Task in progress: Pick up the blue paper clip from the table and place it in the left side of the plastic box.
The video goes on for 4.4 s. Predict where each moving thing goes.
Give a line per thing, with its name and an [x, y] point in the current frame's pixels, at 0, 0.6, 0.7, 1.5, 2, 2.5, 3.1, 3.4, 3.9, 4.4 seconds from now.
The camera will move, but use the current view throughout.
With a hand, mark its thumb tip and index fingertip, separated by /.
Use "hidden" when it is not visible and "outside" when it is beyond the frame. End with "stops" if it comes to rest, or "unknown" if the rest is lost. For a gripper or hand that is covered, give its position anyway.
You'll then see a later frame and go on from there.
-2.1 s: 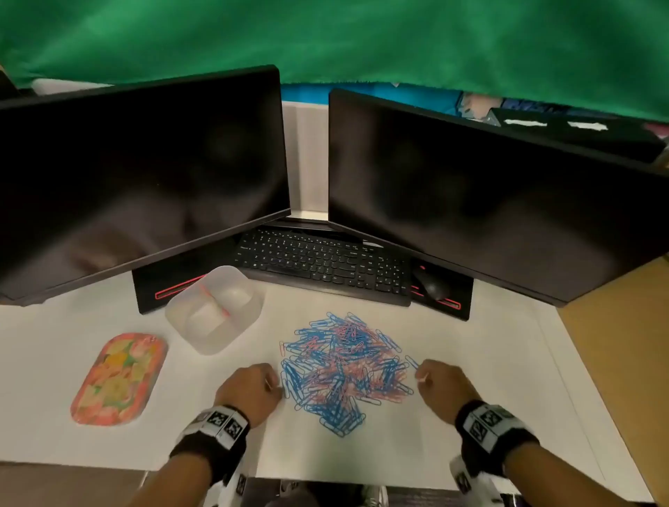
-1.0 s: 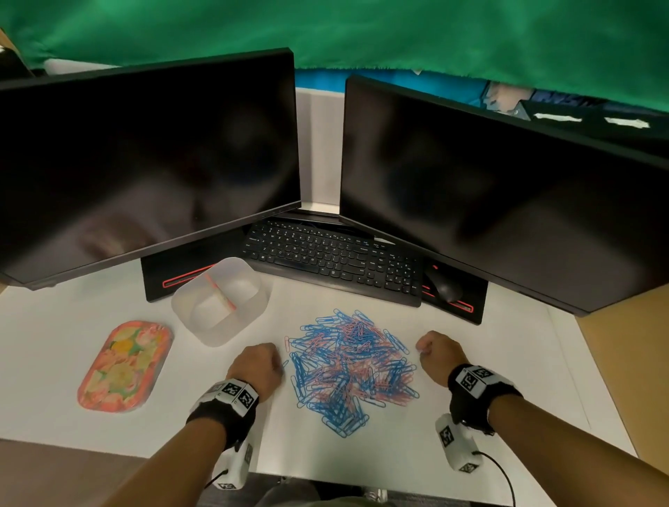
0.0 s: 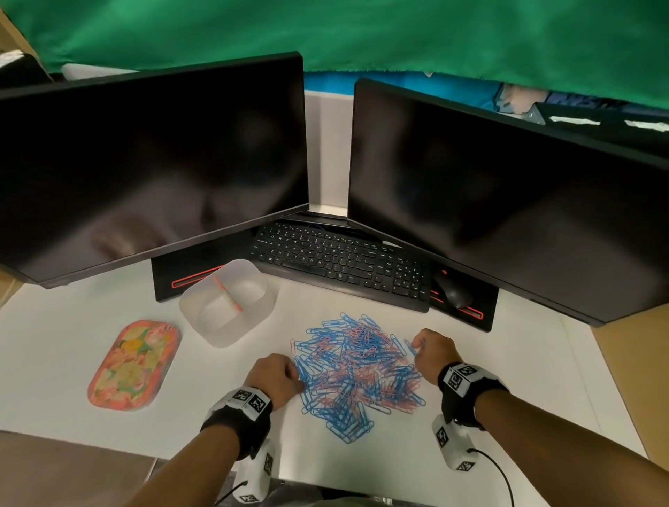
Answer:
blue paper clips: [411, 348] [410, 329] [408, 326] [317, 311] [229, 296] [216, 318] stops
left hand: [304, 384]/[295, 380] [292, 383]/[295, 377] [294, 379]/[291, 375] [270, 371]/[269, 369] [195, 310]/[208, 300] [202, 293]/[209, 287] [303, 387]/[307, 386] [315, 399]/[311, 393] [302, 382]/[307, 384] [293, 381]/[315, 372]
right hand: [424, 359]/[415, 349] [424, 336]/[410, 327] [422, 334]/[408, 325] [318, 314]/[317, 322] [232, 295]/[221, 301] [250, 290]/[242, 289] [377, 379]/[369, 391] [367, 440]/[353, 439] [375, 404]/[369, 408] [352, 441]/[350, 441]

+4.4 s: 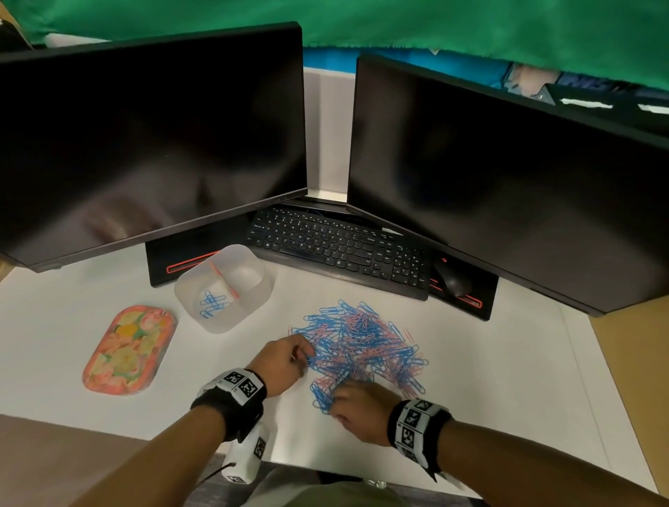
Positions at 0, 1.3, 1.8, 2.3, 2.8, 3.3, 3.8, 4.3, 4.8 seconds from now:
blue paper clips: hidden [305, 360] [286, 348] [216, 305] [191, 299] hidden hidden hidden hidden
blue paper clips: hidden hidden [361, 357] [260, 296] hidden hidden hidden hidden hidden
left hand: [290, 368]/[312, 359] [302, 369]/[314, 363] [288, 332]/[292, 344] [207, 276]/[228, 285] [174, 265]/[190, 278] [244, 298]/[256, 294] [318, 385]/[333, 380] [322, 376]/[325, 380] [311, 355]/[327, 349]
right hand: [348, 426]/[347, 426] [367, 363]/[370, 379] [355, 349]/[354, 361] [245, 286]/[243, 292] [214, 268]/[213, 277] [299, 284]/[293, 288] [390, 363]/[381, 372] [392, 397]/[379, 402] [370, 357]/[366, 358]

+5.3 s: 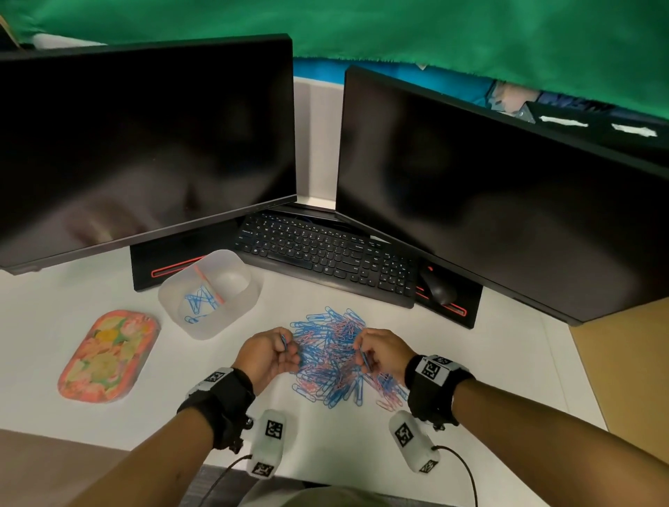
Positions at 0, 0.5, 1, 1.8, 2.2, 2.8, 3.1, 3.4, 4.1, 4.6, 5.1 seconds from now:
blue paper clips: [282, 342] [282, 361] hidden hidden [226, 333] [168, 297] hidden hidden hidden hidden hidden
blue paper clips: [365, 359] hidden hidden [358, 347] [286, 320] [203, 286] hidden hidden hidden hidden hidden
left hand: [280, 355]/[288, 347] [288, 344]/[295, 358] [303, 388]/[305, 389] [285, 356]/[294, 366] [232, 313]/[243, 313] [170, 282]/[173, 282] [171, 279]/[178, 274] [213, 290]/[223, 284] [278, 365]/[295, 354] [282, 364]/[297, 361] [272, 373]/[295, 357]
right hand: [365, 349]/[356, 352] [366, 389]/[355, 396] [359, 390]/[356, 395] [352, 338]/[347, 344] [270, 305]/[273, 317] [192, 279]/[186, 279] [198, 276]/[190, 274] [257, 284]/[247, 287] [401, 357]/[387, 358] [415, 363]/[406, 364] [406, 366]/[392, 357]

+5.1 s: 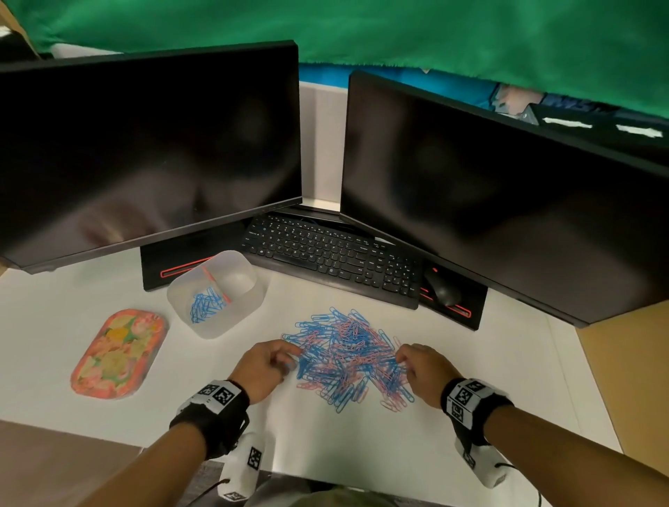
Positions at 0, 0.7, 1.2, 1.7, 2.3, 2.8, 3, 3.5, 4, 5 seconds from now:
blue paper clips: hidden [289, 354] [283, 324] [229, 288] [188, 306] hidden hidden hidden hidden hidden
left hand: [277, 372]/[300, 356] [281, 347]/[295, 347] [268, 315]/[274, 315] [210, 292]/[222, 287] [165, 313]/[175, 308] [266, 340]/[272, 335] [288, 356]/[300, 359] [283, 353]/[298, 345] [284, 357]/[294, 354] [288, 354]/[289, 355]
right hand: [410, 366]/[397, 358] [391, 350]/[388, 357] [319, 325]/[309, 321] [231, 297]/[233, 311] [198, 286]/[201, 284] [317, 313]/[307, 322] [353, 343]/[342, 348] [424, 355]/[414, 357] [408, 358]/[402, 354] [410, 352]/[402, 350]

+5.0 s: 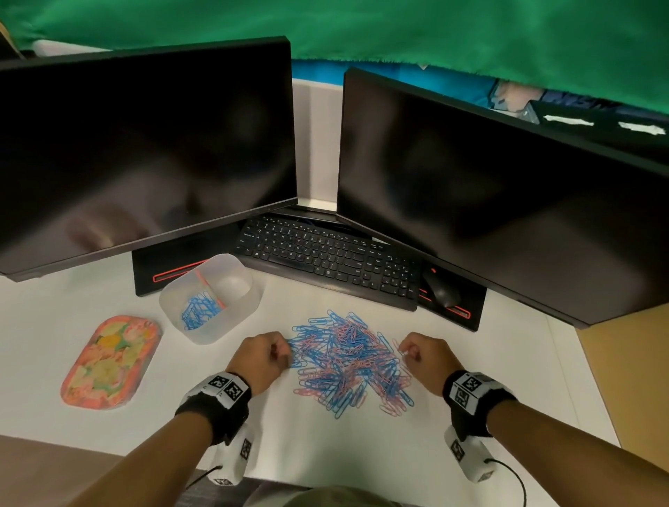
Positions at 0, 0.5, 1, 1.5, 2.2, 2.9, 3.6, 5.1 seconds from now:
blue paper clips: hidden hidden hidden hidden [222, 360] [177, 306] hidden hidden
left hand: [285, 360]/[286, 361] [269, 346]/[279, 345] [284, 367]/[286, 358] [266, 359]/[280, 349] [228, 344]/[231, 351] [172, 283]/[184, 288] [284, 351]/[291, 351] [317, 369]/[329, 364]
right hand: [409, 355]/[401, 353] [418, 351]/[409, 346] [406, 362]/[407, 354] [392, 363]/[387, 365] [295, 368]/[281, 358] [205, 294]/[193, 302] [333, 334]/[321, 344] [382, 378]/[376, 384]

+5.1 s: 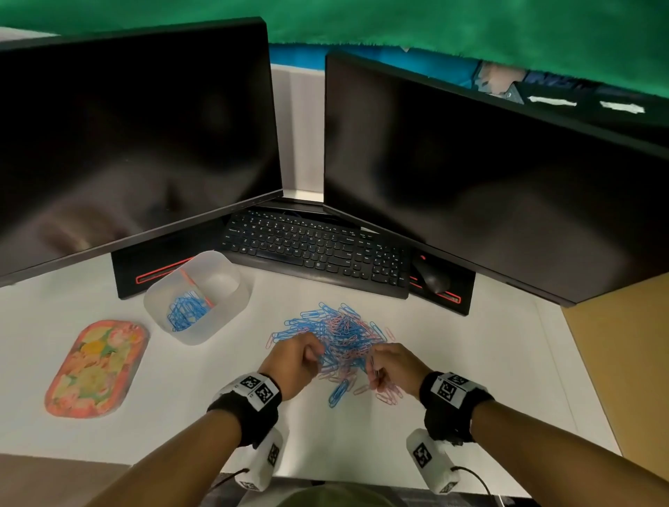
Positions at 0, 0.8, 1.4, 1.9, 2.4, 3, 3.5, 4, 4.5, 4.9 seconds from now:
blue paper clips: hidden hidden hidden [300, 341] [291, 355] hidden hidden hidden hidden hidden
left hand: [312, 362]/[324, 357] [315, 369]/[324, 366] [310, 368]/[313, 372] [294, 354]/[302, 354] [297, 337]/[300, 350] [298, 344]/[300, 354] [252, 314]/[260, 322] [170, 280]/[183, 282] [188, 280]/[197, 282] [274, 336]/[283, 338]
right hand: [377, 367]/[371, 374] [343, 391]/[337, 388] [342, 385]/[340, 386] [358, 363]/[343, 363] [335, 370]/[330, 383] [340, 393]/[324, 392] [301, 372]/[296, 378] [179, 282]/[174, 293] [215, 282]/[201, 279] [334, 322]/[321, 330]

